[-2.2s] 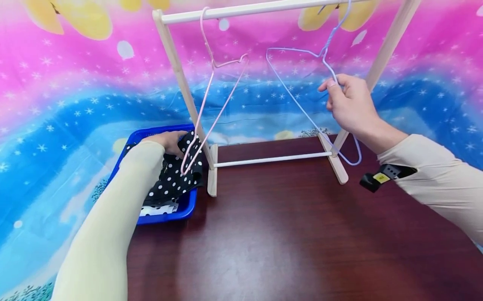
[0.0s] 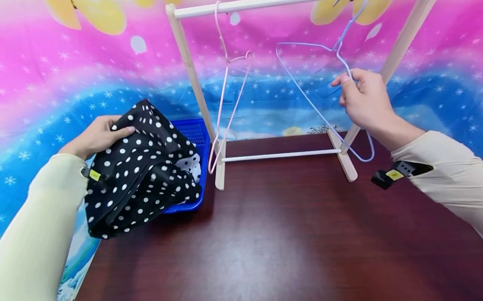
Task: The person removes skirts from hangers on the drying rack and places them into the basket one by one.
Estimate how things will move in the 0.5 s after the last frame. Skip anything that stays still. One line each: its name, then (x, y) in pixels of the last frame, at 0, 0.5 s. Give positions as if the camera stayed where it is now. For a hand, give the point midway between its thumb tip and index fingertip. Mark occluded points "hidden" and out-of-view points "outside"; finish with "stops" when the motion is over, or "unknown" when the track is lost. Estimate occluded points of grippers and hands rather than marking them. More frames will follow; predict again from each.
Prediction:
black skirt with white polka dots: (140, 170) (147, 161)
left hand: (138, 126) (135, 114)

